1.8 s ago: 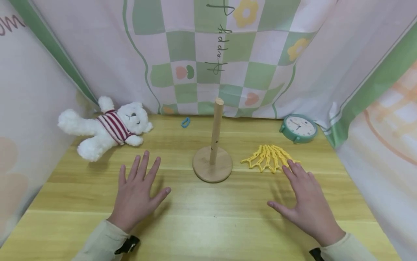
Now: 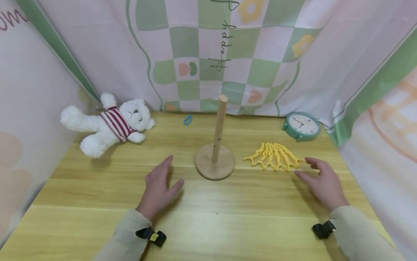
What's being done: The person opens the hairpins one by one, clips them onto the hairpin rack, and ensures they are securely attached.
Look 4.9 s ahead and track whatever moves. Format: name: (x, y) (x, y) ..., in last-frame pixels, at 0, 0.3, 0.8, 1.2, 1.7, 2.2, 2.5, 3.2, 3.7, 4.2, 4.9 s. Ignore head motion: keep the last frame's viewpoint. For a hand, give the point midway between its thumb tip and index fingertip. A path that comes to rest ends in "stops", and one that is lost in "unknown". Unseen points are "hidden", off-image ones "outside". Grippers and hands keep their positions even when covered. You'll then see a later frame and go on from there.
wooden hairpin rack: (216, 145) (216, 145) (216, 145) (216, 145) (216, 145) (216, 145) (216, 145) (217, 146) (220, 148) (222, 150) (223, 151)
yellow hair clip: (289, 152) (289, 152) (289, 152) (289, 152) (289, 151) (289, 151) (289, 151) (291, 152) (293, 152) (290, 153) (262, 159)
left hand: (186, 168) (191, 169) (195, 170) (196, 170) (200, 170) (208, 167) (209, 164) (213, 163) (215, 164) stops
right hand: (310, 164) (310, 163) (310, 161) (310, 158) (308, 158) (307, 159) (307, 159) (311, 160) (313, 163) (308, 168) (281, 171)

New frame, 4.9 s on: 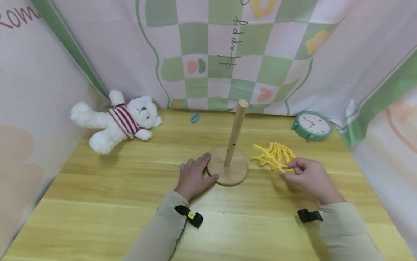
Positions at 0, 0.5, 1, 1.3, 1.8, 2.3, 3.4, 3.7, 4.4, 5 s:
yellow hair clip: (271, 159) (253, 158) (245, 160) (240, 159) (236, 160) (233, 162) (231, 164) stops
right hand: (291, 172) (274, 170) (265, 169) (260, 169) (256, 169) (252, 171) (248, 171) (248, 169) (256, 164) (289, 159)

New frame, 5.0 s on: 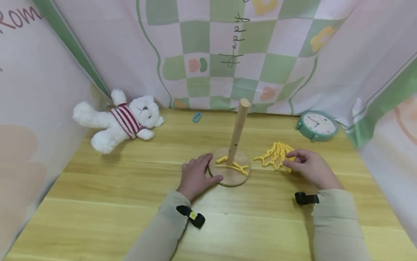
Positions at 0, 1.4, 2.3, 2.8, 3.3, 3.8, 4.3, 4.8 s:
yellow hair clip: hidden (300, 152) (289, 150) (272, 152) (257, 158) (248, 161) (242, 162) (239, 163)
right hand: (292, 160) (320, 160) (310, 161) (294, 163) (280, 166) (271, 169) (264, 170) (260, 172)

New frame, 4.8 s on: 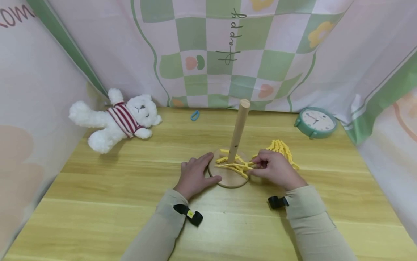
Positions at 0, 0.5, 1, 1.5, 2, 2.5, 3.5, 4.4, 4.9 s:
right hand: (258, 170) (254, 171) (256, 173) (256, 172) (256, 172) (256, 172) (290, 162) (308, 157) (310, 162)

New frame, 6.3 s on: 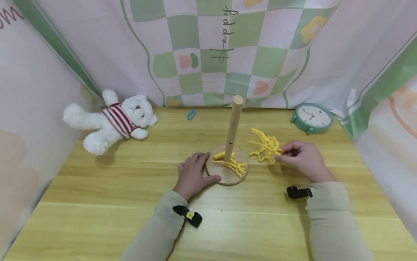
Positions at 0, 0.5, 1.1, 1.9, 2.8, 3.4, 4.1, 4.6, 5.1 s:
yellow hair clip: (266, 142) (253, 149) (242, 154) (235, 156) (233, 158) stops
right hand: (286, 156) (275, 160) (263, 165) (254, 166) (252, 167) (250, 165) (250, 166) (250, 165) (253, 163)

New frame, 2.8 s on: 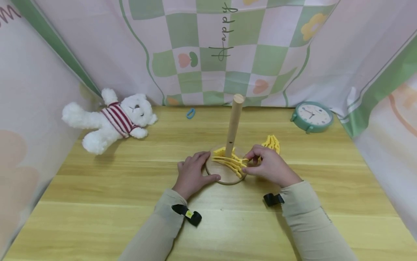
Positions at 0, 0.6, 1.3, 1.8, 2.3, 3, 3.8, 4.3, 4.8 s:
right hand: (252, 166) (250, 164) (249, 165) (250, 165) (253, 163) (273, 153) (291, 153) (295, 153) (291, 158)

